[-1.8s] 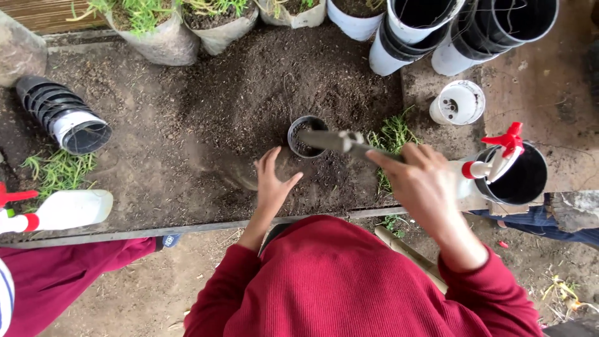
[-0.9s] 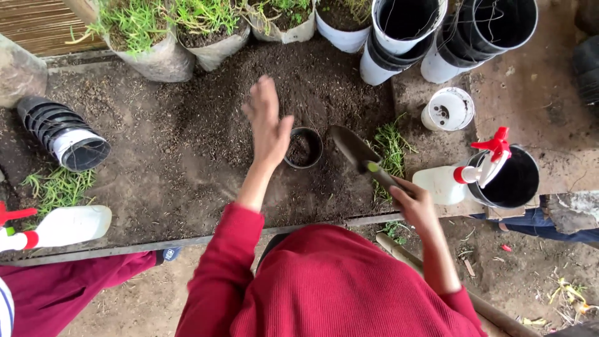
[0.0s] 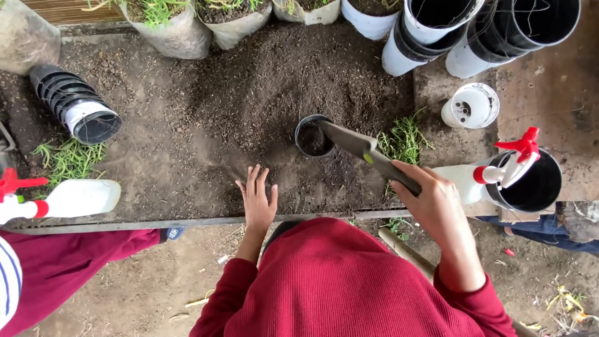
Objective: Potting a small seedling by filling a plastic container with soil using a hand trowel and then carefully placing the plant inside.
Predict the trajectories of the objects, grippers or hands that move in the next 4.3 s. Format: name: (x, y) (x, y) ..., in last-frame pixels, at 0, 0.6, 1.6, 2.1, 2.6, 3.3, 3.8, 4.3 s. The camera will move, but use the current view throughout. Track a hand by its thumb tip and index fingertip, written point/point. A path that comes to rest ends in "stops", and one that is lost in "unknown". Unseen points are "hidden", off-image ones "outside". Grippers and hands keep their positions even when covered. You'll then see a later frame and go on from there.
hand trowel with green-tipped handle: (367, 151) (347, 158) (399, 152) (371, 143) (376, 149) (400, 141) (381, 123) (401, 144)
right hand: (394, 186)/(391, 165) (368, 194)/(378, 183) (439, 167)/(433, 168) (406, 157)/(398, 156) (411, 162)/(406, 164) (430, 160)/(425, 165) (418, 135)/(413, 139) (437, 160)/(436, 169)

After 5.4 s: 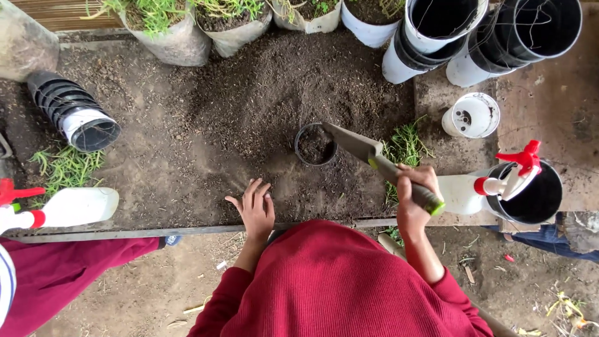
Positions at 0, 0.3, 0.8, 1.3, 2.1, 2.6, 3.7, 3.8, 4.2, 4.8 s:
hand trowel with green-tipped handle: (374, 155) (363, 169) (401, 160) (357, 166) (380, 148) (370, 163) (417, 156) (421, 146) (376, 136) (376, 136)
left hand: (267, 193)/(270, 185) (303, 171)/(300, 153) (325, 157)/(314, 143) (309, 154)/(306, 147) (321, 155)/(313, 141) (310, 148)/(307, 139) (292, 169)/(292, 153) (277, 179)/(281, 166) (258, 194)/(253, 180) (255, 194)/(250, 181)
right hand: (402, 175)/(401, 177) (382, 196)/(383, 193) (430, 180)/(426, 179) (369, 191)/(370, 187) (412, 159)/(411, 166) (396, 181)/(394, 181) (439, 181)/(436, 178) (431, 166)/(428, 167) (379, 177)/(376, 166) (418, 143)/(424, 137)

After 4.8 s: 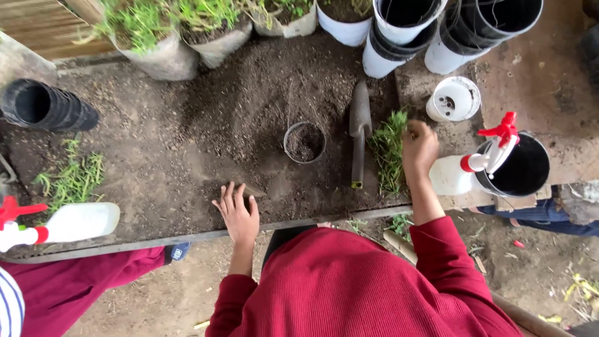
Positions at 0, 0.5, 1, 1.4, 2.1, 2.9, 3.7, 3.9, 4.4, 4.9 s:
hand trowel with green-tipped handle: (360, 129) (360, 129) (360, 129) (360, 129) (381, 123) (340, 151) (346, 154) (341, 157) (361, 153) (370, 150)
small green seedling: hidden (418, 106) (355, 132) (319, 155) (272, 127) (284, 140) (301, 139) (302, 146) (303, 139) (303, 139)
left hand: (251, 197)/(244, 184) (251, 197)/(244, 185) (271, 178)/(267, 168) (322, 159)/(318, 155) (279, 129)/(280, 128) (292, 137)/(290, 129) (304, 148)/(299, 135) (300, 150)/(297, 142) (297, 146)/(295, 139) (287, 149)/(283, 130)
right hand: (404, 132)/(409, 126) (420, 118)/(424, 109) (353, 142)/(353, 137) (326, 169)/(327, 155) (384, 149)/(393, 136) (349, 173)/(362, 162) (354, 182)/(370, 173) (352, 181)/(365, 173) (376, 181)/(390, 172) (394, 170)/(409, 164)

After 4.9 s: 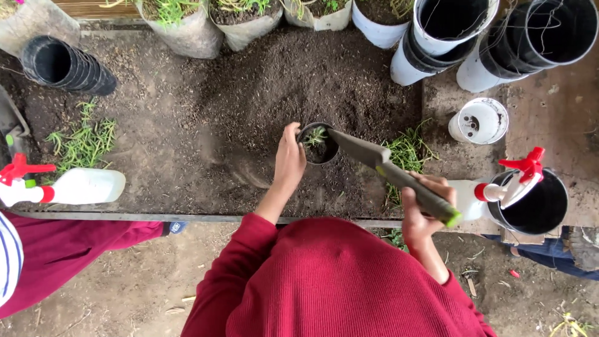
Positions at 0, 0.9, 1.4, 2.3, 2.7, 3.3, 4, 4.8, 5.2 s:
hand trowel with green-tipped handle: (383, 162) (382, 159) (360, 160) (363, 165) (348, 168) (376, 174) (362, 171) (350, 171) (351, 170)
small green seedling: (315, 138) (327, 141) (290, 135) (314, 135) (315, 145) (322, 139) (319, 135) (313, 140) (321, 146)
left hand: (297, 145)/(297, 126) (326, 142)/(314, 143) (296, 139)/(295, 143) (317, 140)/(312, 142) (323, 145)/(316, 147) (317, 147)/(318, 131) (323, 148)/(313, 140) (313, 145)/(310, 139) (319, 149)/(316, 145)
right hand: (404, 186)/(420, 183) (398, 182)/(417, 181) (373, 186)/(387, 177) (370, 193)/(386, 185) (354, 197)/(367, 191) (393, 206)/(411, 204) (370, 202)/(384, 198) (360, 206)/(377, 200) (351, 200)/(366, 197)

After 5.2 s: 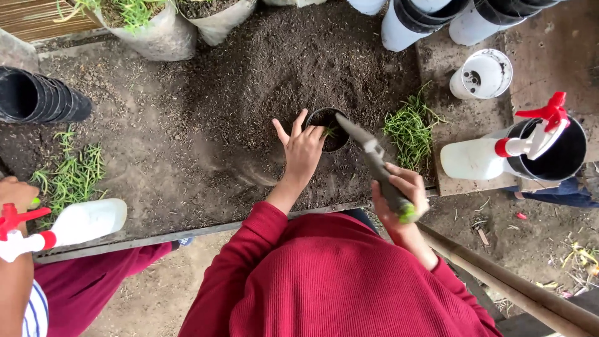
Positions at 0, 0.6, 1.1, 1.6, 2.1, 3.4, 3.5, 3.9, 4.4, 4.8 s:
hand trowel with green-tipped handle: (372, 152) (418, 134) (390, 125) (418, 144) (372, 155) (398, 143) (383, 149) (402, 142) (392, 131) (374, 150)
left hand: (326, 135)/(322, 131) (329, 134)/(325, 127) (324, 131)/(319, 131) (325, 136)/(319, 122) (290, 154)/(294, 148) (321, 132)/(316, 130) (321, 132)/(316, 128) (319, 137)/(309, 138) (323, 135)/(316, 127) (330, 140)/(315, 125)
right hand: (374, 183)/(390, 177) (467, 144)/(481, 159) (423, 133)/(428, 138) (466, 162)/(468, 168) (380, 186)/(388, 180) (443, 157)/(447, 161) (404, 166)/(411, 169) (430, 165)/(437, 165) (432, 139)/(437, 150) (388, 177)/(400, 172)

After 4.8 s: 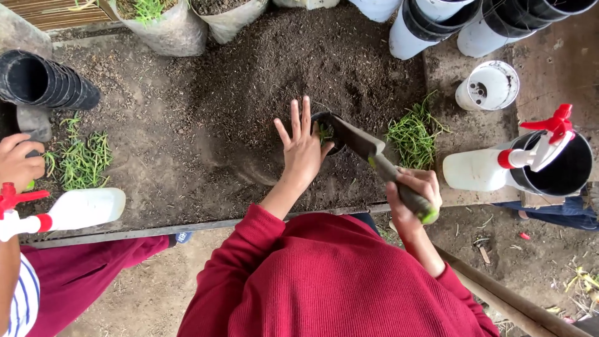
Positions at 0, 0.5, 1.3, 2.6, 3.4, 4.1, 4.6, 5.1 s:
hand trowel with green-tipped handle: (375, 154) (416, 155) (389, 147) (384, 147) (401, 135) (387, 151) (403, 141) (395, 130)
left hand: (331, 143)/(317, 127) (314, 142)/(308, 128) (323, 140)/(318, 130) (313, 134)/(321, 115) (323, 129)/(317, 128) (315, 136)/(285, 94) (316, 115)/(298, 93) (322, 135)/(304, 114)
right hand: (388, 182)/(400, 178) (455, 166)/(460, 170) (419, 167)/(427, 168) (405, 169)/(416, 168) (441, 143)/(445, 151) (415, 169)/(423, 170) (446, 153)/(451, 156) (426, 143)/(427, 145)

